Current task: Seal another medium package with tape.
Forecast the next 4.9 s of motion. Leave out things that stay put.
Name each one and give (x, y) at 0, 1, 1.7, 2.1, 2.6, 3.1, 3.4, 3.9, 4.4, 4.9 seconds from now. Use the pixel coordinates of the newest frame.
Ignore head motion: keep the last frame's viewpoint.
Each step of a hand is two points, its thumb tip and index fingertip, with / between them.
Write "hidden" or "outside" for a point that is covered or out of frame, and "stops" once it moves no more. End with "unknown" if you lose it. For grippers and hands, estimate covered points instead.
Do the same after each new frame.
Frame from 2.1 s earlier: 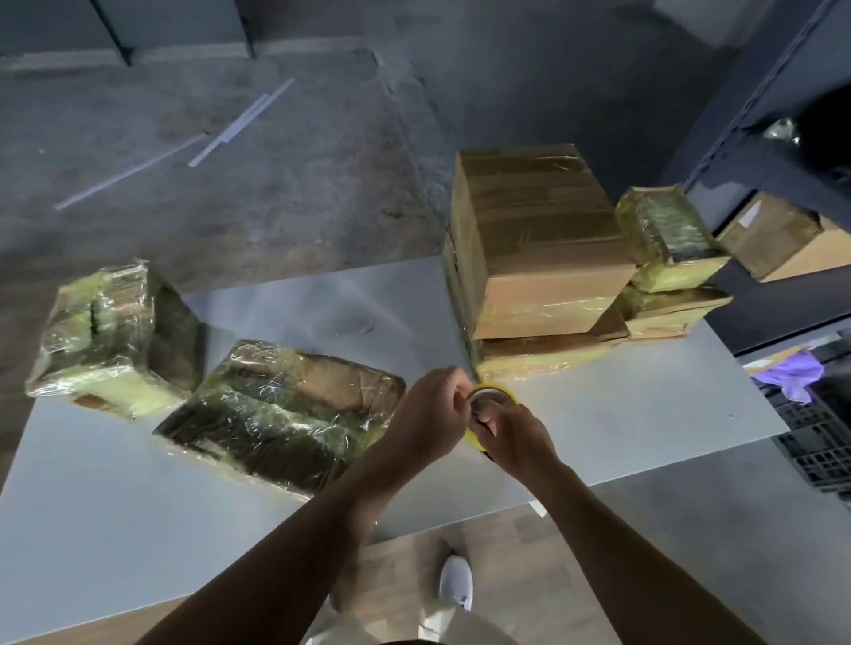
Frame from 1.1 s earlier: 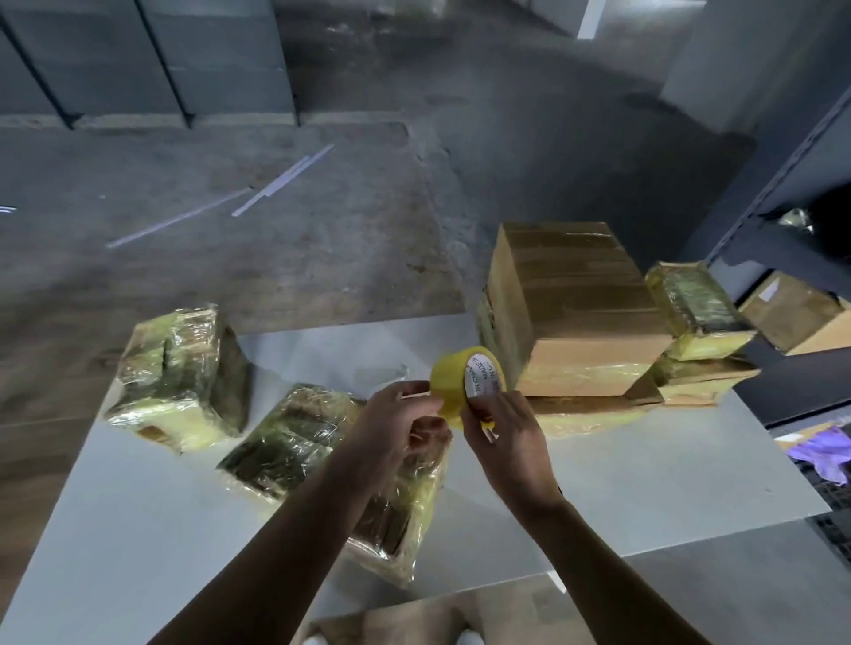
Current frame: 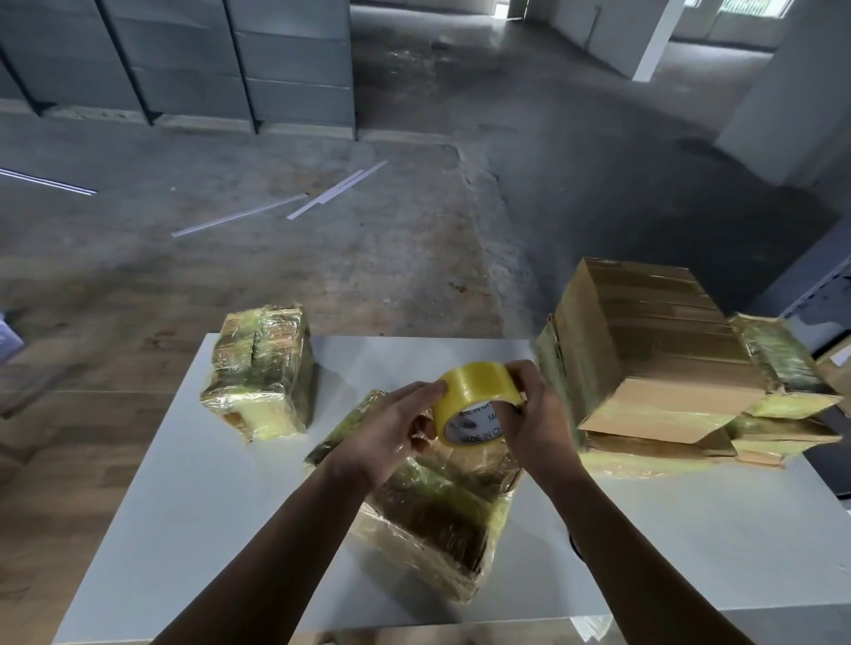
yellow tape roll: (476, 403) (472, 426) (475, 402) (469, 398) (472, 402) (474, 383) (473, 388) (476, 426) (481, 406) (472, 410)
left hand: (446, 384)/(445, 411) (476, 390)/(464, 417) (450, 403)/(446, 413) (454, 397)/(461, 402) (452, 400)/(461, 407) (451, 379)/(445, 396) (449, 389)/(444, 407) (459, 404)/(468, 413) (457, 406)/(462, 413) (444, 410)/(440, 420)
right hand: (496, 397)/(496, 372) (486, 423)/(485, 389) (496, 397)/(499, 358) (491, 415)/(497, 367) (495, 420)/(480, 378) (486, 415)/(466, 417) (479, 422)/(465, 424) (493, 403)/(492, 395) (489, 405)/(491, 409) (484, 402)/(490, 406)

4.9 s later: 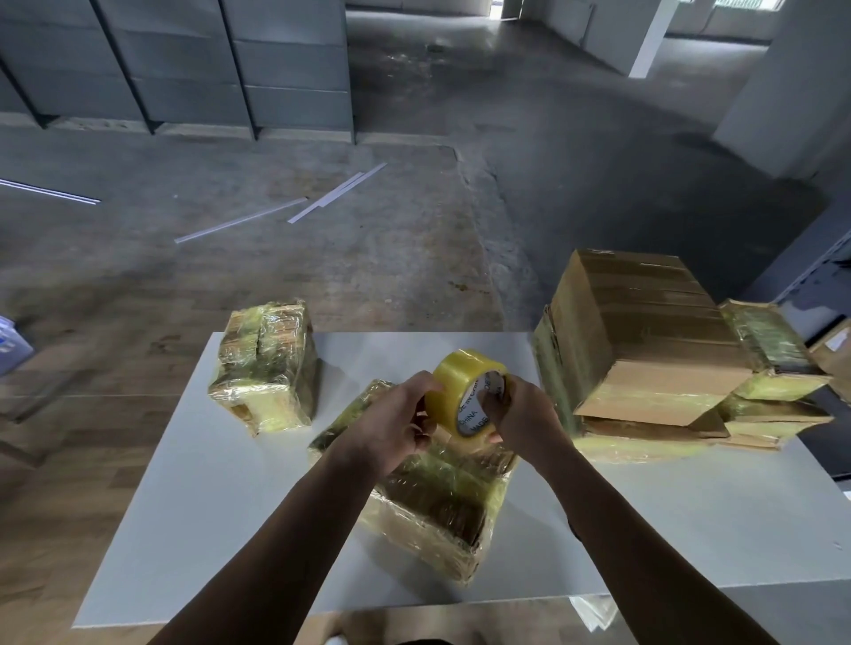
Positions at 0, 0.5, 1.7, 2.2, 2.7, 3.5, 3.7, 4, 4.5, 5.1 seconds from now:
yellow tape roll: (468, 394) (465, 396) (465, 394) (462, 396) (457, 400) (459, 397) (460, 399) (468, 388) (456, 389) (462, 368)
left hand: (441, 393)/(437, 402) (439, 391)/(431, 401) (435, 387)/(440, 394) (440, 386)/(450, 401) (433, 392)/(442, 409) (443, 374)/(451, 396) (437, 379)/(446, 400) (438, 365)/(448, 370) (438, 371)/(441, 365) (429, 371)/(423, 378)
right hand: (479, 386)/(486, 391) (480, 390)/(485, 390) (474, 389)/(481, 342) (482, 391)/(462, 361) (476, 395)/(458, 364) (478, 394)/(462, 361) (478, 397)/(462, 363) (484, 392)/(478, 356) (441, 397)/(450, 377) (445, 405)/(467, 382)

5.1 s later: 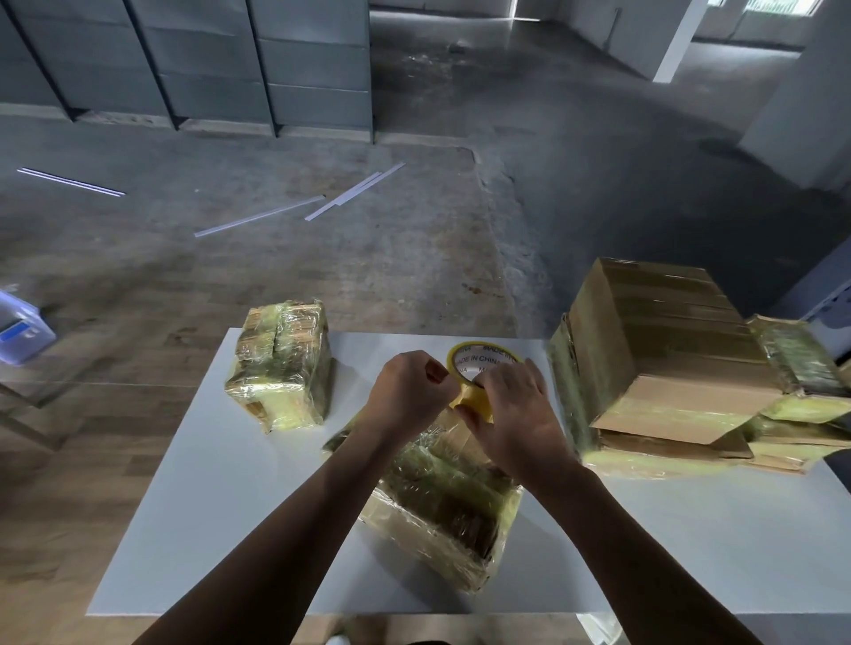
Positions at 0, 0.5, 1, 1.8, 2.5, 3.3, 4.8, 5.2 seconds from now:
yellow tape roll: (480, 376) (479, 375) (479, 369) (478, 367) (479, 365) (472, 371) (465, 367) (467, 365)
left hand: (447, 378)/(440, 385) (451, 378)/(450, 379) (462, 362)/(451, 367) (442, 358)/(446, 368) (447, 361)/(446, 364) (436, 356)/(432, 351) (433, 361)/(433, 369) (411, 357)/(414, 364)
right hand: (462, 414)/(485, 391) (459, 410)/(481, 390) (464, 395)/(481, 367) (465, 383)/(478, 356) (463, 389)/(478, 365) (457, 383)/(472, 366) (455, 375)/(461, 348) (472, 376)/(467, 366)

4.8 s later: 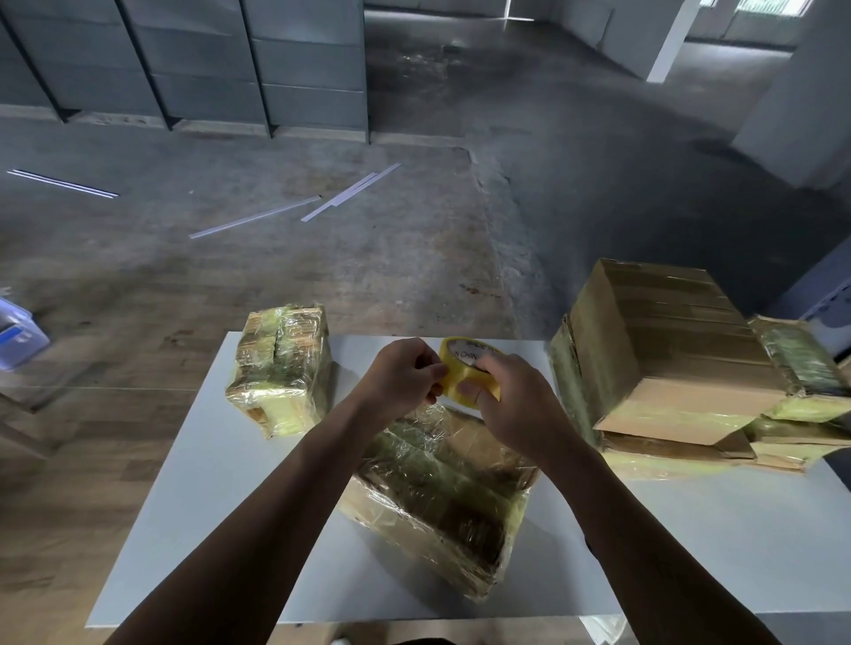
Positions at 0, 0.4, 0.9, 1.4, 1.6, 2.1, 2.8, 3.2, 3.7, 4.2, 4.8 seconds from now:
yellow tape roll: (471, 371) (473, 369) (462, 398) (454, 409) (455, 402) (453, 409) (460, 386) (460, 377) (450, 380) (423, 413) (418, 438)
left hand: (438, 365)/(439, 374) (416, 361)/(419, 369) (416, 374)/(416, 376) (406, 374)/(402, 370) (400, 380)/(411, 371) (393, 387)/(410, 387) (393, 371)/(405, 374) (391, 373)/(400, 390) (401, 391)/(404, 397) (363, 401)/(357, 402) (361, 383)/(348, 399)
right hand: (461, 379)/(466, 352) (477, 380)/(472, 370) (489, 384)/(470, 394) (473, 410)/(480, 388) (475, 402)/(486, 379) (475, 406)/(481, 385) (479, 382)/(488, 360) (473, 369)/(485, 349) (463, 381)/(477, 352) (425, 432)/(423, 378) (397, 437)/(405, 390)

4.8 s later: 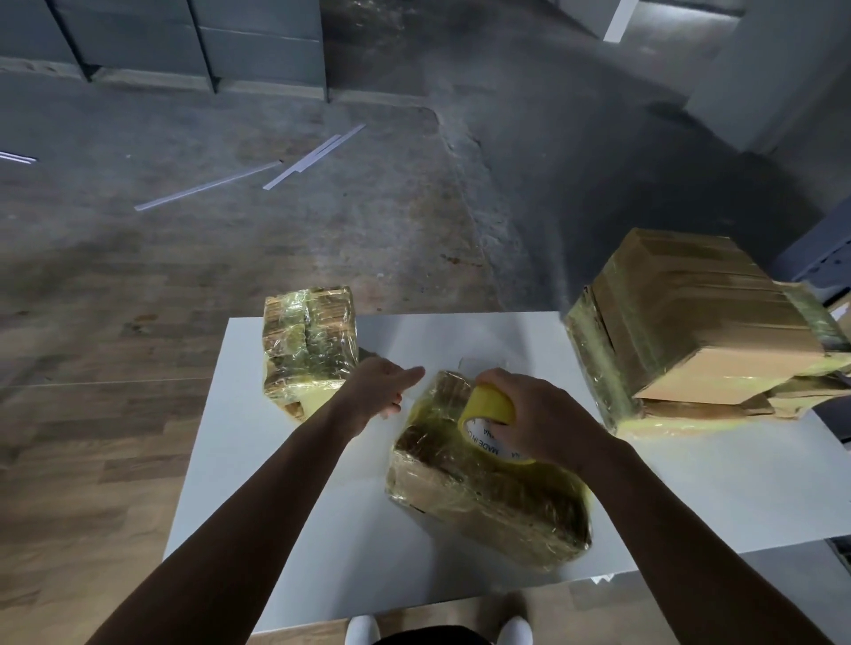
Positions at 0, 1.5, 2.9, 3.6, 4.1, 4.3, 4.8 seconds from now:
yellow tape roll: (496, 424) (503, 439) (494, 437) (510, 441) (530, 438) (532, 439) (563, 466)
left hand: (421, 370)/(407, 387) (398, 372)/(387, 379) (397, 413)/(402, 412) (434, 397)/(415, 385) (461, 418)/(459, 403) (473, 435)/(474, 400) (510, 501)/(484, 410)
right hand: (475, 425)/(474, 375) (479, 425)/(470, 398) (467, 426)/(461, 404) (496, 444)/(486, 399) (516, 449)/(507, 397) (516, 458)/(519, 412) (542, 449)/(514, 412)

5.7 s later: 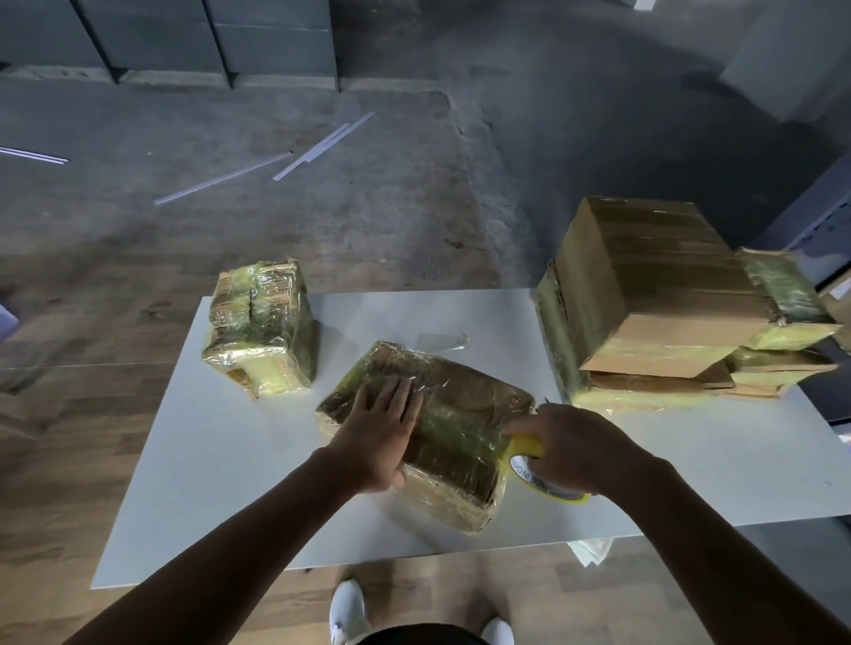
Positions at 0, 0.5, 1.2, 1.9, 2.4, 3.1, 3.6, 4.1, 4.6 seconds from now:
yellow tape roll: (545, 467) (547, 470) (546, 456) (553, 492) (541, 489) (502, 346) (495, 360) (461, 348) (508, 377)
medium tape-wrapped cardboard package: (425, 432) (429, 433) (430, 434) (430, 433) (433, 431) (479, 417) (431, 412) (420, 414) (418, 413)
left hand: (408, 461)/(420, 382) (434, 452)/(461, 414) (443, 462)/(467, 415) (470, 485)/(488, 419) (487, 495)/(520, 439) (467, 448)/(449, 351) (412, 443)/(404, 351) (420, 447)/(414, 355) (416, 439)/(446, 354)
right hand: (520, 455)/(495, 421) (517, 456)/(498, 427) (531, 477)/(526, 431) (531, 474)/(514, 439) (534, 491)/(522, 453) (514, 347)/(505, 291) (509, 351)/(459, 306) (466, 359)/(466, 305) (521, 363)/(472, 330)

